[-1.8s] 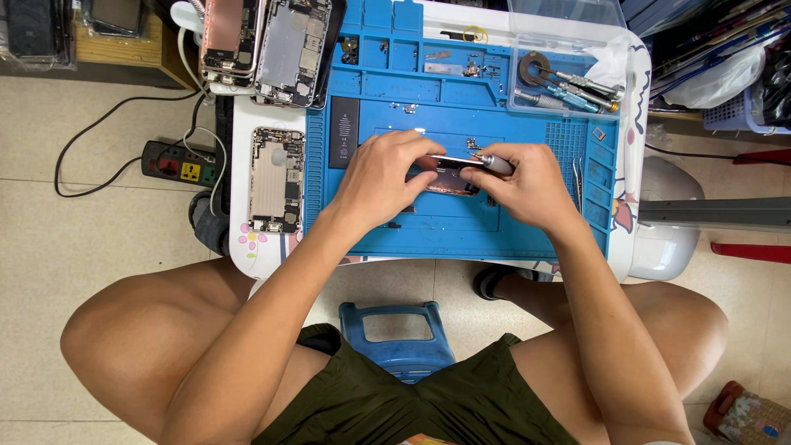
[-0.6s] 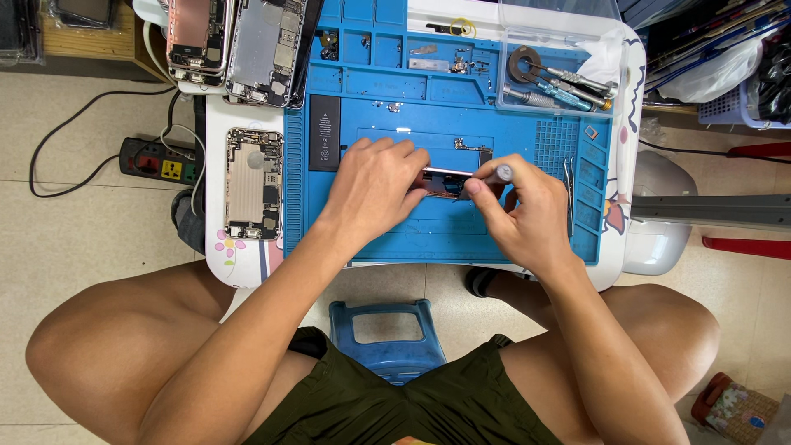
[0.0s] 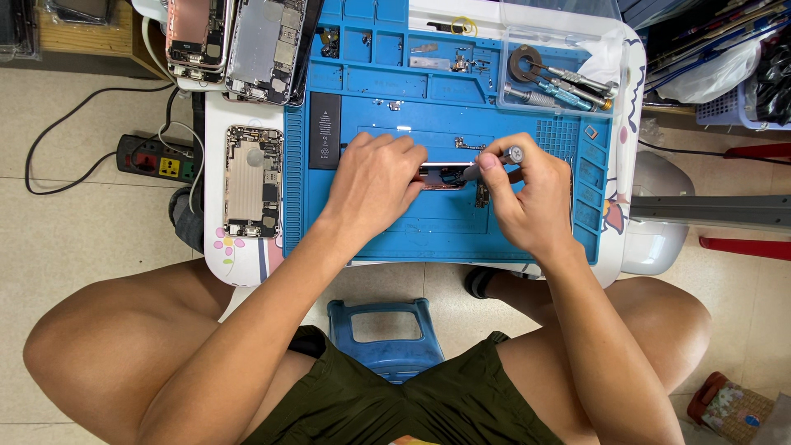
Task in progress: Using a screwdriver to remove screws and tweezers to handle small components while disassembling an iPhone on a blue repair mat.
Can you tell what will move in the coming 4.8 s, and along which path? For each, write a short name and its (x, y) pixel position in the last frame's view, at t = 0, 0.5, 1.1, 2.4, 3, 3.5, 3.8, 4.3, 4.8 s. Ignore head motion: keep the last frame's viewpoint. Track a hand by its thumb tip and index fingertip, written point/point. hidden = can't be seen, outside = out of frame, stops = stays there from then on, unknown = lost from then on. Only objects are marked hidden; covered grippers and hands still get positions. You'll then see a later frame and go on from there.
silver precision screwdriver: (489, 164) (475, 176) (474, 177) (470, 172) (469, 174) (467, 174) hidden hidden hidden
left hand: (415, 180)/(419, 165) (418, 185)/(427, 164) (414, 184)/(427, 164) (430, 183)/(429, 166) stops
right hand: (486, 154)/(482, 162) (457, 172)/(463, 172) (457, 173)/(461, 173) (457, 169)/(462, 166) (457, 165)/(454, 160) (456, 172)/(450, 160) (467, 162)/(460, 156) (457, 168)/(448, 159) (460, 172)/(448, 162)

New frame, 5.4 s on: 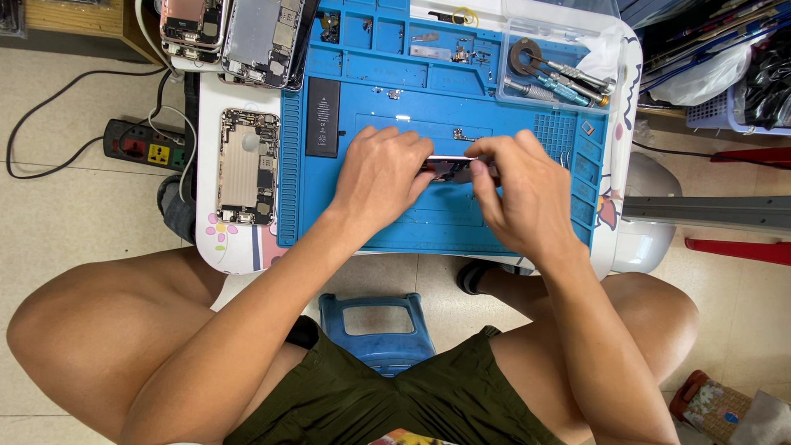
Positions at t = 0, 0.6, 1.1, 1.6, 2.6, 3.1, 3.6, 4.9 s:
rose-gold iPhone rear housing: (431, 167) (432, 166) (430, 164) (446, 159) (462, 115) (469, 122) (470, 129) (462, 123)
silver precision screwdriver: (492, 171) (509, 164) (506, 155) (592, 172) (525, 141) (539, 146) (547, 153) (526, 148)
left hand: (425, 172)/(428, 157) (423, 172)/(429, 155) (436, 173)/(429, 155) (463, 166)/(441, 155) (467, 98)/(463, 102) (463, 103)/(474, 105) (472, 113)/(473, 110) (462, 108)/(463, 105)
right hand: (478, 161)/(471, 157) (523, 147)/(512, 155) (523, 135)/(509, 148) (653, 132)/(610, 145) (489, 119)/(484, 107) (500, 125)/(494, 112) (504, 129)/(499, 121) (487, 130)/(482, 121)

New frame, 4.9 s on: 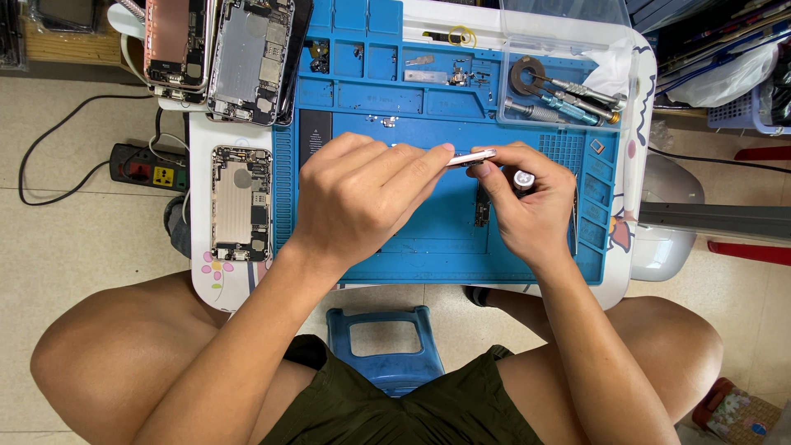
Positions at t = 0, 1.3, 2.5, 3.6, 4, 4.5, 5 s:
rose-gold iPhone rear housing: (450, 161) (413, 211) (406, 218) (416, 207) (418, 190) (433, 190) (431, 191)
silver precision screwdriver: (522, 182) hidden hidden (508, 198) (499, 200) (534, 197) (488, 191)
left hand: (446, 153)/(447, 149) (423, 199)/(430, 169) (420, 214)/(421, 181) (433, 192)/(424, 185) (435, 190)/(425, 188) (447, 184)/(442, 188) (445, 187)/(444, 186)
right hand: (479, 162)/(474, 153) (457, 197)/(443, 188) (444, 198)/(433, 187) (467, 186)/(462, 183) (470, 186)/(464, 181) (510, 185)/(492, 168) (464, 185)/(473, 189)

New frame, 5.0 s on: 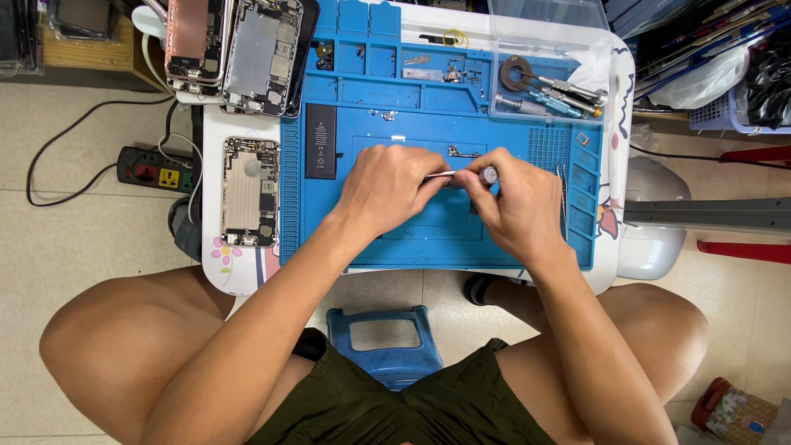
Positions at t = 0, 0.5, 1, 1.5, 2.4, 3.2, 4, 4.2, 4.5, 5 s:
silver precision screwdriver: (486, 177) (480, 175) (480, 175) (472, 175) (469, 171) hidden hidden hidden hidden hidden
right hand: (463, 171)/(472, 176) (458, 169)/(466, 174) (459, 167)/(466, 173) (456, 168)/(470, 173) (459, 166)/(461, 168) (458, 173)/(455, 162) stops

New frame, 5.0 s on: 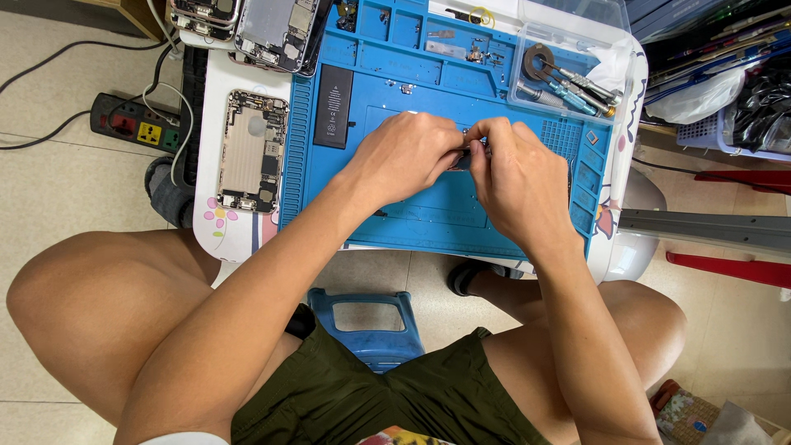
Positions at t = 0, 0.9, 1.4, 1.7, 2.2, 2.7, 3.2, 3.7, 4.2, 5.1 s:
rose-gold iPhone rear housing: (460, 159) (460, 161) (460, 158) (459, 159) (460, 160) (461, 161) (463, 161) (459, 160) (504, 132) (466, 204)
silver precision screwdriver: hidden hidden hidden hidden hidden hidden hidden (515, 170) (576, 159) (515, 196)
left hand: (451, 147)/(450, 157) (452, 147)/(452, 157) (451, 148)/(451, 158) (450, 148)/(449, 158) (453, 151)/(455, 158) (453, 153)/(457, 157) (456, 152)/(461, 155) (458, 152)/(462, 155) (505, 124)/(510, 130) (483, 184)/(468, 200)
right hand: (481, 141)/(474, 139) (482, 147)/(475, 141) (480, 151)/(470, 143) (482, 148)/(473, 140) (483, 152)/(475, 144) (485, 156)/(476, 147) (486, 155)/(480, 146) (530, 154)/(522, 150) (549, 158)/(538, 146) (478, 186)/(463, 185)

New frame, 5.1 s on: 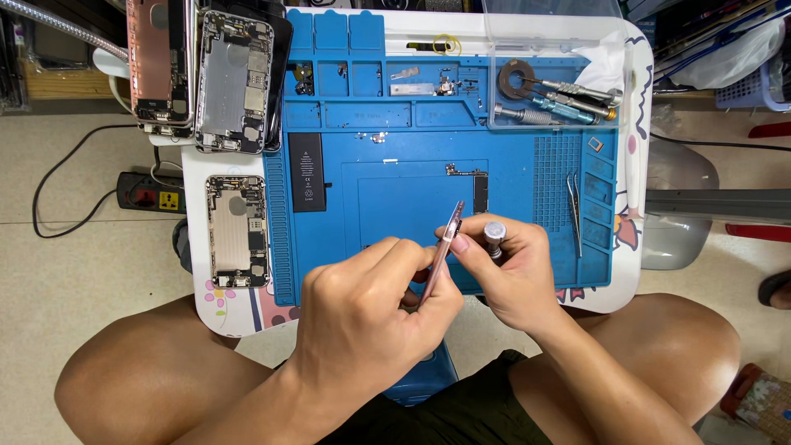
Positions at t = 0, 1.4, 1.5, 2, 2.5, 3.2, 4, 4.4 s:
rose-gold iPhone rear housing: (435, 266) (429, 323) (428, 323) (428, 319) (424, 311) (446, 195) (437, 193) (437, 194)
silver precision screwdriver: (494, 240) (516, 260) (517, 259) (515, 257) (509, 254) (503, 194) (468, 189) (467, 188)
left hand: (439, 255)/(424, 275) (442, 272)/(397, 311) (437, 273)/(396, 308) (429, 270)/(395, 305) (442, 259)/(395, 299) (438, 191)/(442, 190) (433, 185)/(438, 184) (433, 185)/(437, 185)
right hand: (452, 236)/(440, 234) (470, 264)/(463, 274) (472, 264)/(463, 272) (471, 262)/(463, 271) (464, 257)/(460, 271) (501, 180)/(500, 187) (456, 184)/(462, 187) (454, 183)/(462, 187)

